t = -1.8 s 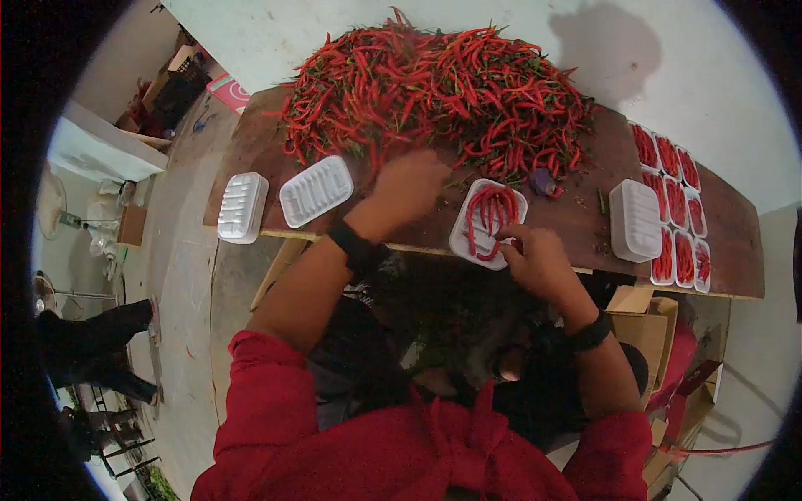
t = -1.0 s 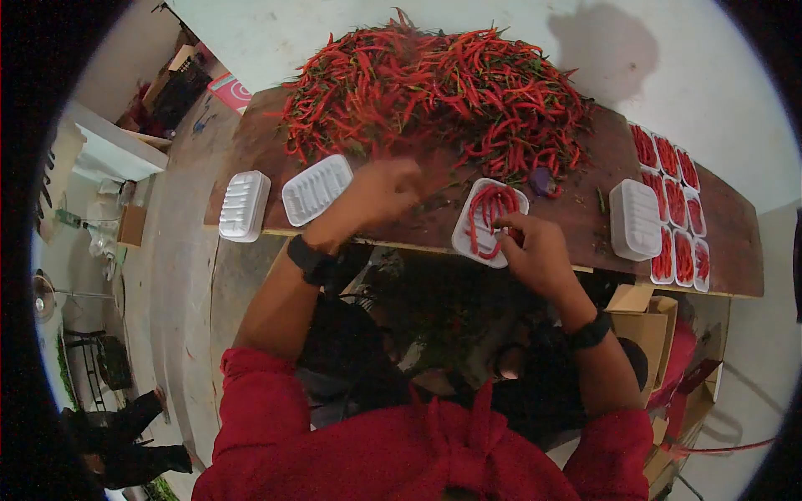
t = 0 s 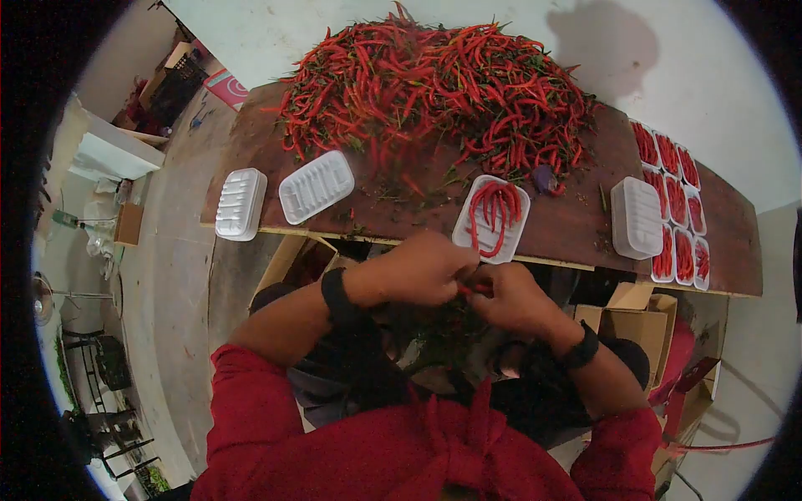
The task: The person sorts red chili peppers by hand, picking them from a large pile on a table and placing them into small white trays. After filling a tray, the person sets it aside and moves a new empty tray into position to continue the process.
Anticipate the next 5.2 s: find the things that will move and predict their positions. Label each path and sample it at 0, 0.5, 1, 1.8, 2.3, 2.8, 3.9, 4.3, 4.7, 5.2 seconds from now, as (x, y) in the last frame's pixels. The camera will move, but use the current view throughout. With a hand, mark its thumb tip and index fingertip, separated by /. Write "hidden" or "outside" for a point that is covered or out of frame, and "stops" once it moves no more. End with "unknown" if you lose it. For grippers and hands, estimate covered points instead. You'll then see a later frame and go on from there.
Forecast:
red chili pepper: (471, 288) (513, 228) (488, 233) (487, 242) (487, 242) (491, 236) (489, 238) (489, 238) (489, 238) hidden
small orange-red chili pepper: (411, 184) (411, 184) (411, 184) (411, 184) (411, 184) (411, 184) (411, 184) (411, 184) (407, 190) (397, 198)
left hand: (452, 290)/(460, 277) (431, 241)/(431, 229) (446, 244)/(445, 229) (445, 250)/(447, 235) (444, 250)/(447, 236) (459, 250)/(470, 237) (400, 176)/(408, 167) (396, 222)/(408, 215) (406, 198)/(402, 186) (392, 205)/(394, 198)
right hand: (467, 295)/(473, 288) (514, 237)/(510, 243) (508, 238)/(508, 227) (504, 240)/(502, 235) (505, 242)/(500, 236) (520, 236)/(511, 224) (517, 245)/(507, 231) unknown

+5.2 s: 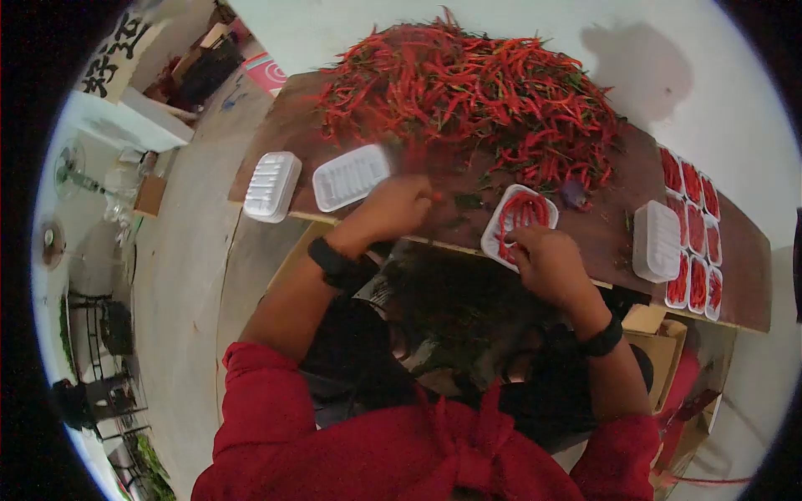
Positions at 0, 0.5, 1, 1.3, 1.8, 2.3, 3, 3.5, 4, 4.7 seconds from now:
small orange-red chili pepper: (435, 197) (308, 234) hidden hidden hidden hidden hidden hidden hidden hidden
short red chili pepper: hidden hidden hidden hidden hidden hidden (456, 262) (490, 241) (512, 227) (522, 243)
left hand: (427, 204)/(428, 198) (318, 235)/(314, 232) (401, 220)/(412, 190) (427, 219)/(440, 202) (424, 189)/(428, 177) (430, 195)/(428, 186) (451, 249)/(448, 244) (459, 223)/(465, 196) (443, 267)/(450, 254) (482, 214)/(503, 189)
right hand: (518, 254)/(515, 243) (466, 245)/(457, 237) (501, 239)/(494, 226) (521, 242)/(516, 229) (520, 249)/(517, 238) (515, 252)/(510, 244) (460, 279)/(463, 271) (491, 259)/(492, 259) (517, 240)/(512, 232) (536, 239)/(535, 241)

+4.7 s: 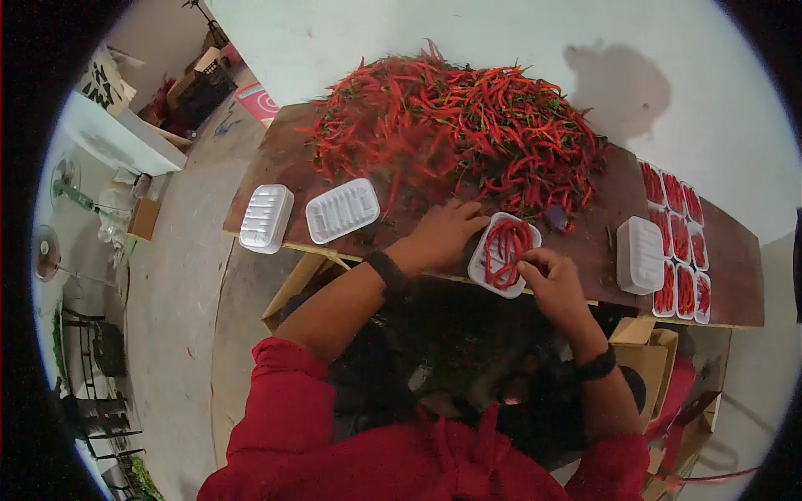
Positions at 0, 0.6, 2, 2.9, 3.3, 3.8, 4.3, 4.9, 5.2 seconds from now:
left hand: (468, 243)/(488, 217) (446, 285)/(456, 274) (472, 273)/(489, 267) (473, 280)/(494, 274) (476, 278)/(492, 274) (477, 248)/(484, 236) (482, 244)/(487, 232) (482, 243)/(485, 235) (479, 243)/(479, 236)
right hand: (519, 264)/(518, 266) (521, 267)/(522, 263) (522, 274)/(524, 264) (523, 273)/(524, 265) (523, 273)/(524, 266) (511, 285)/(505, 278) (507, 287)/(505, 278) stops

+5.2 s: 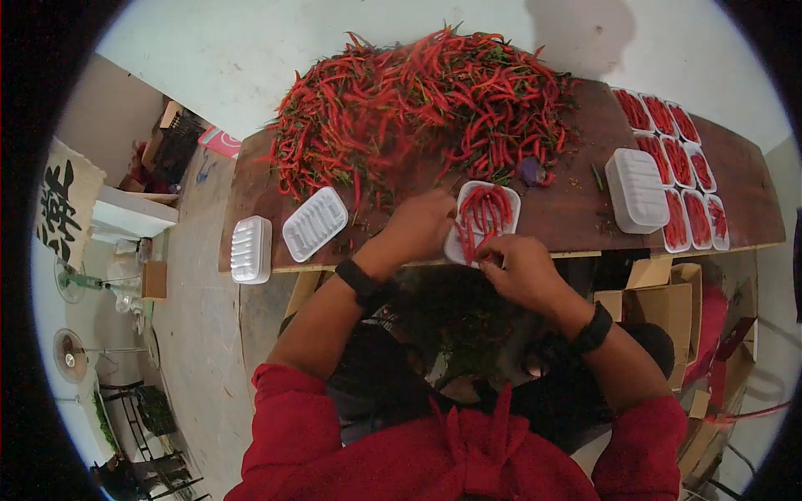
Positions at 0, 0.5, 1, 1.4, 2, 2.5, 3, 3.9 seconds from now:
left hand: (450, 221)/(450, 213) (456, 215)/(453, 207) (465, 220)/(464, 203) (464, 223)/(469, 205) (452, 226)/(459, 208) (459, 226)/(458, 212) (459, 227)/(461, 208) (470, 262)/(465, 239)
right hand: (486, 263)/(485, 256) (476, 262)/(482, 249) (481, 245)/(485, 240) (477, 249)/(477, 247) (489, 259)/(482, 251) (488, 266)/(479, 256) (488, 256)/(482, 244) (490, 252)/(486, 241)

